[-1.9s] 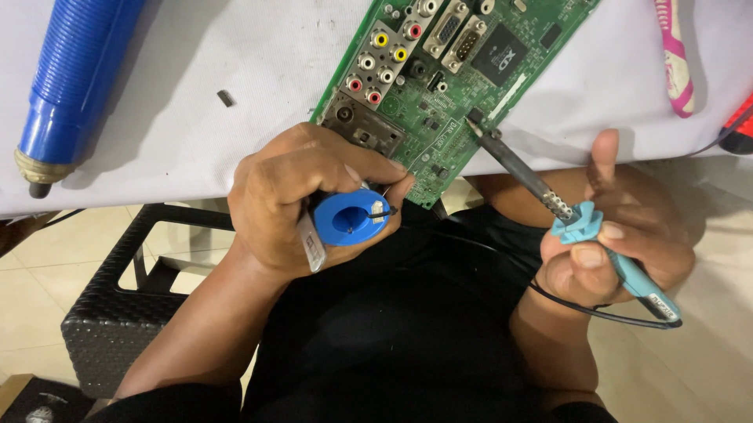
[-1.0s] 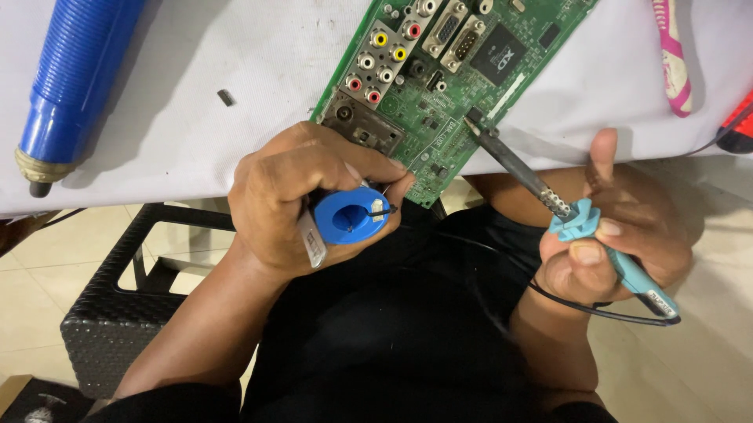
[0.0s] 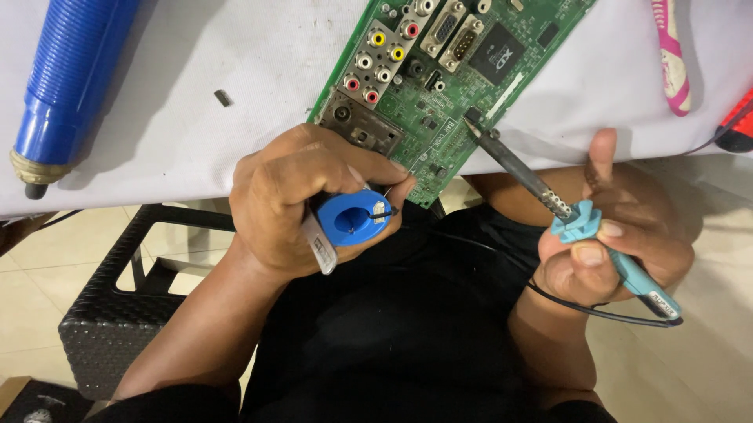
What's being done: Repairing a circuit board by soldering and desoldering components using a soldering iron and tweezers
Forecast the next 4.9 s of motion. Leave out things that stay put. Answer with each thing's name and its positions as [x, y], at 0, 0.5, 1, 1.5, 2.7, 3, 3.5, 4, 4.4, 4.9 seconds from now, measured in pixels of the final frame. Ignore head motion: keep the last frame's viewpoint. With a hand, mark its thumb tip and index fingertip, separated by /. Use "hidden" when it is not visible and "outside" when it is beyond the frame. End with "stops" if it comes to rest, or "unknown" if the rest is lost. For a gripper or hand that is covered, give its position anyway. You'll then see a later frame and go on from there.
light blue soldering iron: [573, 220] [581, 224] [575, 220] [576, 220] [578, 220] [579, 220] [581, 221] [625, 248] outside outside
blue solder wire spool: [353, 217] [355, 217] [359, 217] [363, 215] [367, 216] [370, 216] [362, 218] [359, 218] [322, 250] [217, 141]
metal tweezers: [316, 239] [319, 239] [330, 240] [337, 235] [347, 244] [352, 243] [336, 244] [328, 242] [253, 246] [116, 115]
left hand: [414, 177]/[345, 177] [414, 177]/[345, 177] [423, 187]/[356, 178] [421, 192]/[358, 176] [422, 185]/[367, 181] [417, 179]/[369, 179] [424, 180]/[357, 183] [423, 195]/[355, 182] [386, 225]/[312, 238] [296, 99]/[85, 75]
right hand: [601, 237]/[598, 230] [609, 248]/[611, 236] [607, 241]/[603, 231] [595, 239]/[601, 230] [598, 239]/[611, 232] [591, 238]/[607, 227] [611, 240]/[619, 234] [631, 300]/[640, 280] outside unknown

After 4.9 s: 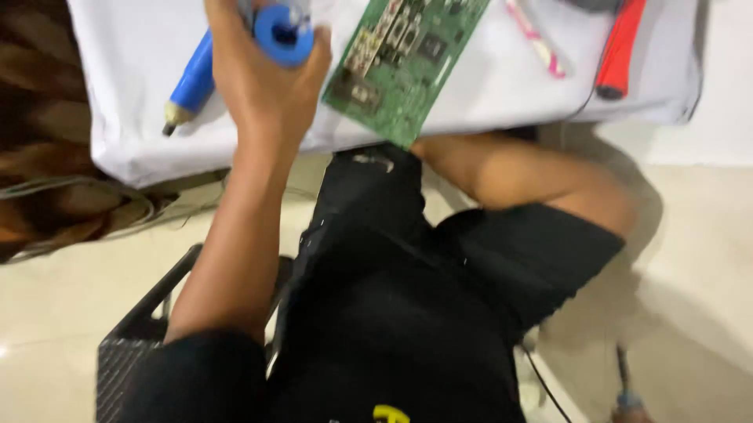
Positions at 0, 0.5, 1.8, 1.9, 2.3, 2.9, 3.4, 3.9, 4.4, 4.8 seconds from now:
light blue soldering iron: [693, 325] [672, 349] [449, 216] [451, 218] [445, 221] [441, 232] [432, 239] [438, 246] [519, 145] [495, 112]
blue solder wire spool: [284, 33] [303, 2] [305, 39] stops
metal tweezers: [246, 12] hidden [322, 251] [336, 265] [302, 220] [299, 208] [296, 199] [251, 171] [308, 142] [362, 114]
left hand: [320, 24]/outside [348, 20]/outside [315, 231]/[313, 198] [332, 242]/[336, 213] [303, 217]/[297, 206] [319, 219]/[336, 166] [272, 201]/[272, 161] [277, 165]/[251, 166] [368, 109]/[376, 98] [342, 88]/[365, 87]

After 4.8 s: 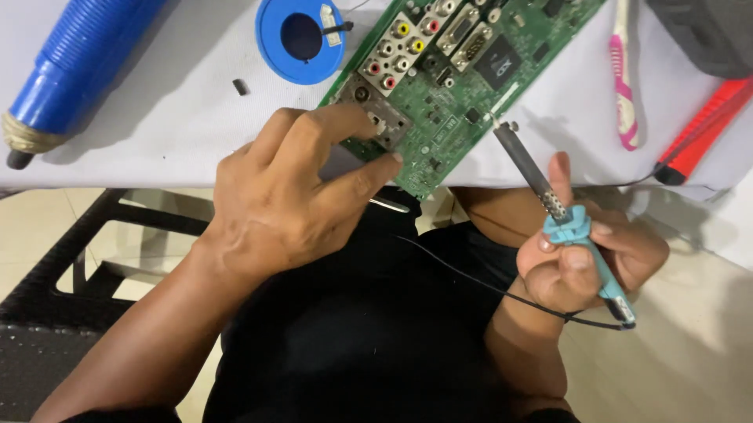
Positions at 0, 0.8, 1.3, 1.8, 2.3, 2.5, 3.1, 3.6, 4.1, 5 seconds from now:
light blue soldering iron: [564, 221] [555, 217] [551, 215] [553, 216] [550, 218] [550, 218] [552, 221] [554, 221] [554, 220] [547, 295]
metal tweezers: [382, 203] [372, 193] [371, 191] [371, 191] [372, 190] [372, 190] [372, 191] [373, 191] [373, 191] [308, 224]
left hand: [356, 154]/[393, 157] [413, 169]/[388, 147] [408, 166]/[386, 145] [411, 164]/[387, 143] [411, 164]/[387, 143] [413, 165]/[388, 142] [412, 163]/[388, 142] [414, 162]/[388, 144] [414, 166]/[390, 144] [367, 203]/[353, 165]
right hand: [585, 243]/[598, 231] [575, 232]/[589, 227] [577, 237]/[584, 228] [576, 237]/[581, 228] [574, 240]/[583, 231] [578, 237]/[585, 231] [580, 241]/[588, 234] [582, 241]/[588, 234] [583, 239]/[591, 234] [544, 292]/[586, 325]

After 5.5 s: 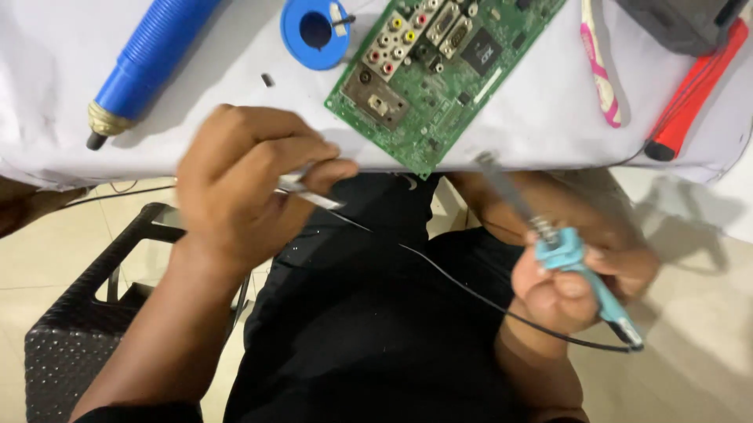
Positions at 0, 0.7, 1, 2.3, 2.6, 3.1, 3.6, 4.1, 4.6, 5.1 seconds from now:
light blue soldering iron: [555, 244] [588, 163] [588, 169] [601, 167] [581, 184] [595, 196] [604, 201] [600, 197] [603, 192] [606, 208]
blue solder wire spool: [315, 32] [315, 32] [315, 32] [315, 32] [315, 32] [315, 32] [315, 32] [315, 32] [315, 32] outside
metal tweezers: [304, 193] [355, 134] [357, 140] [332, 159] [267, 106] [143, 6] [251, 80] [280, 71] [359, 145] [305, 71]
blue desoldering pump: [162, 35] [162, 35] [162, 35] [162, 35] outside outside outside outside stops
left hand: [358, 165]/[320, 148] [402, 121]/[372, 100] [397, 117]/[384, 101] [371, 127]/[360, 114] [219, 48]/[222, 2] [161, 25]/outside [250, 88]/[245, 61] [252, 85]/[259, 89] [352, 160]/[361, 139] [328, 58]/[317, 63]
right hand: [571, 281]/[592, 256] [623, 167]/[626, 168] [621, 175]/[616, 180] [636, 187]/[631, 181] [600, 203]/[610, 195] [614, 221]/[618, 212] [626, 227]/[626, 216] [623, 216]/[632, 213] [626, 222]/[618, 209] [632, 238]/[630, 220]

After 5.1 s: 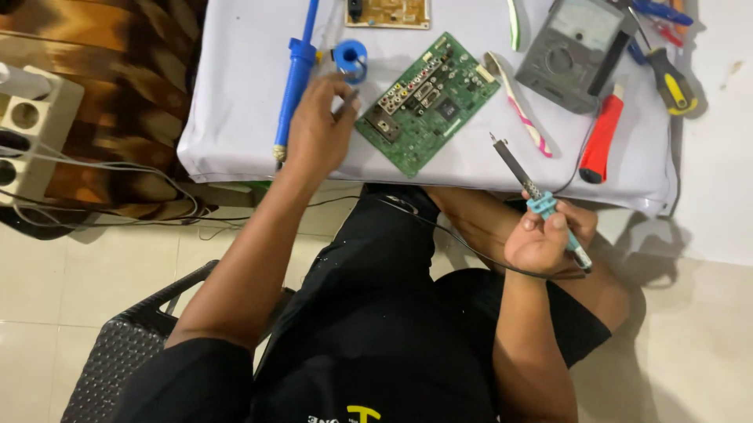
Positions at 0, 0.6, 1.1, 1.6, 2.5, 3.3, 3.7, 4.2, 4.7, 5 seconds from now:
light blue soldering iron: [539, 202] [546, 204] [543, 203] [538, 201] [540, 202] [541, 204] [543, 203] [551, 204] [562, 203] [571, 213]
metal tweezers: [342, 106] [409, 116] [400, 102] [404, 109] [369, 97] [344, 128] [348, 113] [364, 111] stops
left hand: [355, 101]/[348, 101] [397, 123]/[403, 114] [396, 112]/[392, 109] [403, 114]/[396, 119] [378, 103]/[369, 73] [374, 125]/[376, 125] [384, 123]/[371, 109] [389, 113]/[394, 105] [393, 111]/[391, 103] [389, 105]/[391, 106]
right hand: [558, 219]/[560, 213] [566, 222]/[565, 216] [563, 218]/[564, 214] [556, 217]/[558, 212] [558, 218]/[560, 212] [559, 220]/[561, 214] [563, 219]/[563, 214] [572, 219]/[574, 216] [588, 215]/[573, 220] [592, 222]/[557, 232]

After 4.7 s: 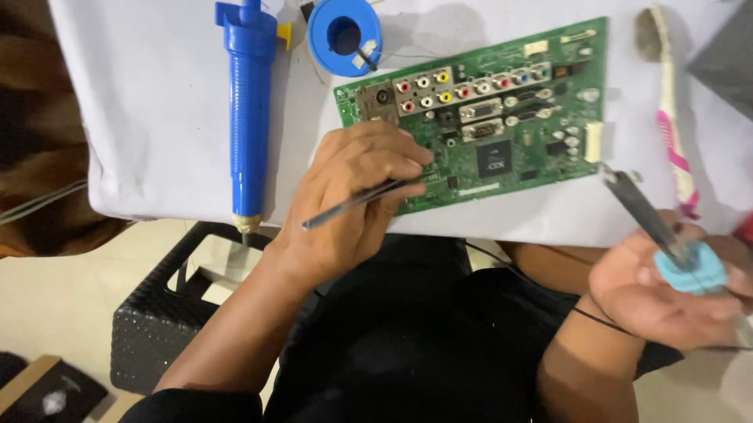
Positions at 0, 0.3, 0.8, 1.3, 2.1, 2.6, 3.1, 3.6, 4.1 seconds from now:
light blue soldering iron: [685, 262] [696, 276] [693, 277] [687, 273] [583, 261] stops
metal tweezers: [362, 200] [365, 203] [371, 200] [371, 205] [382, 209] [383, 214] stops
left hand: [416, 184]/[412, 169] [407, 172]/[411, 168] [414, 169]/[414, 165] [415, 175]/[414, 166] [423, 168]/[419, 164] [425, 168]/[419, 164] [416, 169]/[422, 166] [426, 169]/[419, 163] [424, 167]/[420, 164]
right hand: [732, 307]/[697, 292] [732, 310]/[661, 298] [724, 316]/[662, 301] [723, 322]/[658, 291] [612, 279]/[623, 259] [612, 276]/[628, 263] [607, 277]/[626, 260] [613, 275]/[601, 264] [616, 281]/[602, 266]

